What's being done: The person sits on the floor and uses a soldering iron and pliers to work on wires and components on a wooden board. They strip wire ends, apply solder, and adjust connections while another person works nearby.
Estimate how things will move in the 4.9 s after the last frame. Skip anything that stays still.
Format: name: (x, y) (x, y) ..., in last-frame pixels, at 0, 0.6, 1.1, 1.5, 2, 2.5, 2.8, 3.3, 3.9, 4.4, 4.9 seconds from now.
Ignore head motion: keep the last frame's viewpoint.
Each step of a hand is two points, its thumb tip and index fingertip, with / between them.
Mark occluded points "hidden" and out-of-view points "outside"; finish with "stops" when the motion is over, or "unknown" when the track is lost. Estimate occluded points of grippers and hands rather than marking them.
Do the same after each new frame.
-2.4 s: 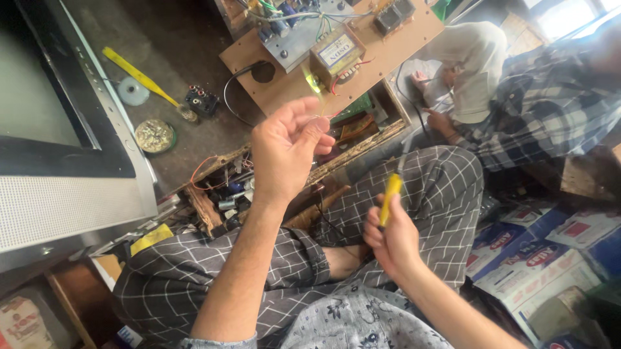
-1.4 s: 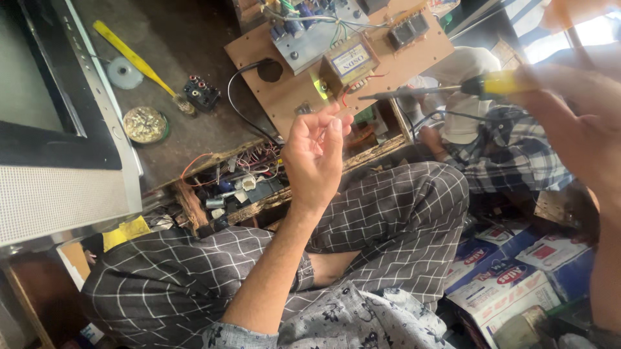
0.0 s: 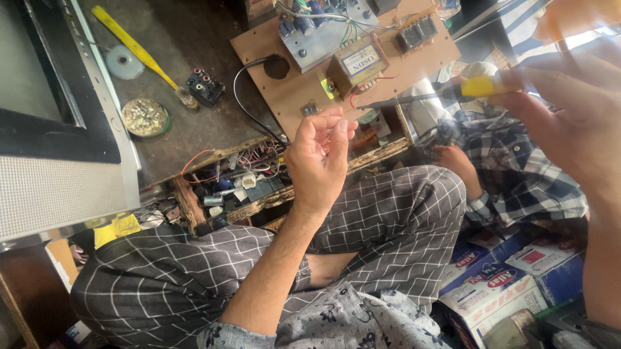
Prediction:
yellow-handled soldering iron: (452, 91) (450, 90) (463, 85) (463, 84) (459, 86) (452, 89) (462, 68) (457, 87) stops
right hand: (497, 96)/(509, 77) (496, 94)/(505, 75) (507, 89)/(515, 69) (506, 88)/(518, 69) (503, 89)/(512, 71) (496, 95)/(504, 72) (502, 78)/(508, 63) (500, 90)/(511, 69) (497, 90)/(504, 70) stops

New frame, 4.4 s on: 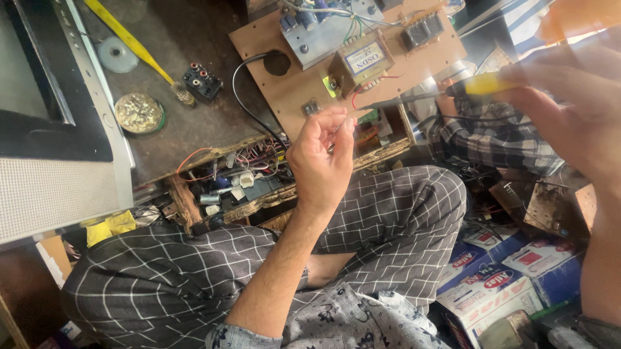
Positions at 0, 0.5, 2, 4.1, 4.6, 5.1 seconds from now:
yellow-handled soldering iron: (456, 89) (457, 90) (453, 89) hidden hidden (463, 152)
left hand: (350, 122)/(342, 119) (350, 124)/(343, 122) (348, 123)/(342, 120) (135, 69)/(135, 69) (124, 75)/(127, 78) (128, 81)/(130, 82)

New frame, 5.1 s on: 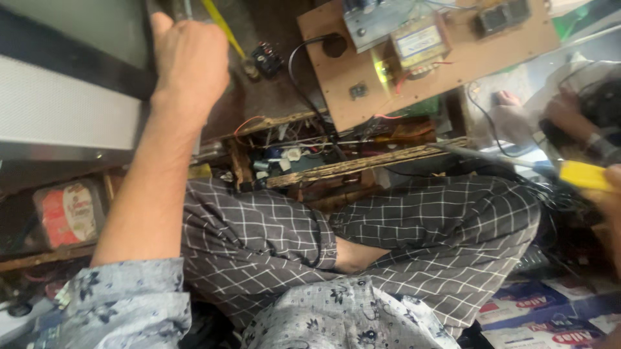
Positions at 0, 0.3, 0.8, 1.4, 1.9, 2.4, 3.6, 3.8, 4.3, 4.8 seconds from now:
yellow-handled soldering iron: (549, 170) (566, 173) (580, 149) (520, 115) (521, 114) (524, 113) (528, 115) (531, 115) (573, 173) (494, 227)
small coil of solder wire: hidden (298, 66) (391, 103) (394, 100) (395, 98) (397, 98) (397, 97) (397, 97) (318, 86) (237, 73)
left hand: (210, 55)/(212, 56) (301, 79)/(298, 75) (387, 106)/(389, 103) (389, 100)/(390, 100) (391, 99)/(392, 98) (391, 98)/(391, 100) (394, 98)/(393, 99) (394, 96)/(393, 98) (339, 116)/(333, 111) (331, 128)/(322, 121)
right hand: (581, 196)/(595, 182) (611, 201)/outside outside (589, 138)/(594, 123) (581, 129)/(591, 120) (584, 131)/(593, 119) (589, 135)/(598, 122) (595, 138)/(607, 124) (611, 204)/outside (469, 268)/(485, 246)

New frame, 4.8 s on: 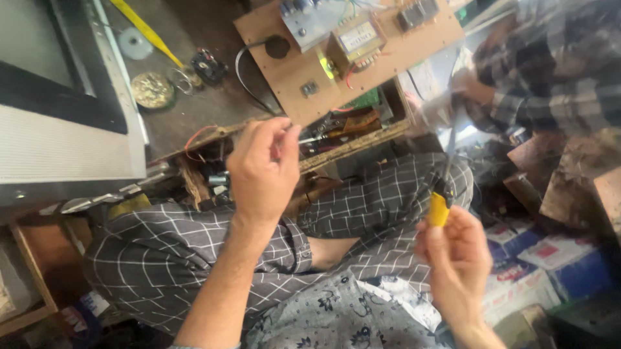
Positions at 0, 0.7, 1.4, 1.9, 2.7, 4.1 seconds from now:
left hand: (295, 124)/(286, 118) (199, 242)/(186, 234) (333, 124)/(337, 114) (333, 122)/(336, 114) (368, 94)/(367, 84) (377, 69)/(377, 56)
right hand: (432, 228)/(440, 207) (315, 143)/(307, 141) (284, 151)/(290, 143) (375, 193)/(371, 187) (411, 109)/(411, 104) (387, 69)/(391, 48)

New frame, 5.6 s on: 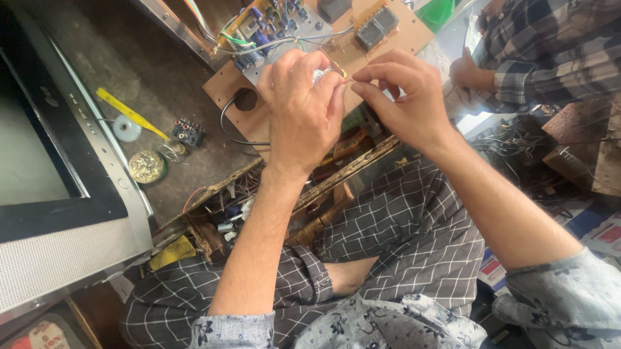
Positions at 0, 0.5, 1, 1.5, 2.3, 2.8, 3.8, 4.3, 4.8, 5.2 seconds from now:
right hand: (359, 85)/(360, 76) (354, 86)/(356, 83) (357, 88)/(357, 85) (376, 92)/(352, 76) (366, 82)/(367, 71) (356, 86)/(357, 81) (353, 84)/(353, 75) (364, 94)/(359, 77) (358, 88)/(350, 74) (355, 84)/(354, 96)

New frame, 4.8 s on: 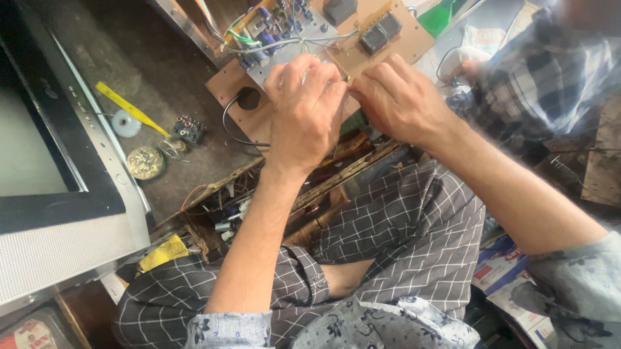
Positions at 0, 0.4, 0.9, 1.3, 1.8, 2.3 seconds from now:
right hand: (360, 92)/(354, 78) (357, 89)/(356, 100) (374, 99)/(364, 80) (371, 93)/(353, 77) (356, 90)/(357, 83) (360, 84)/(358, 96)

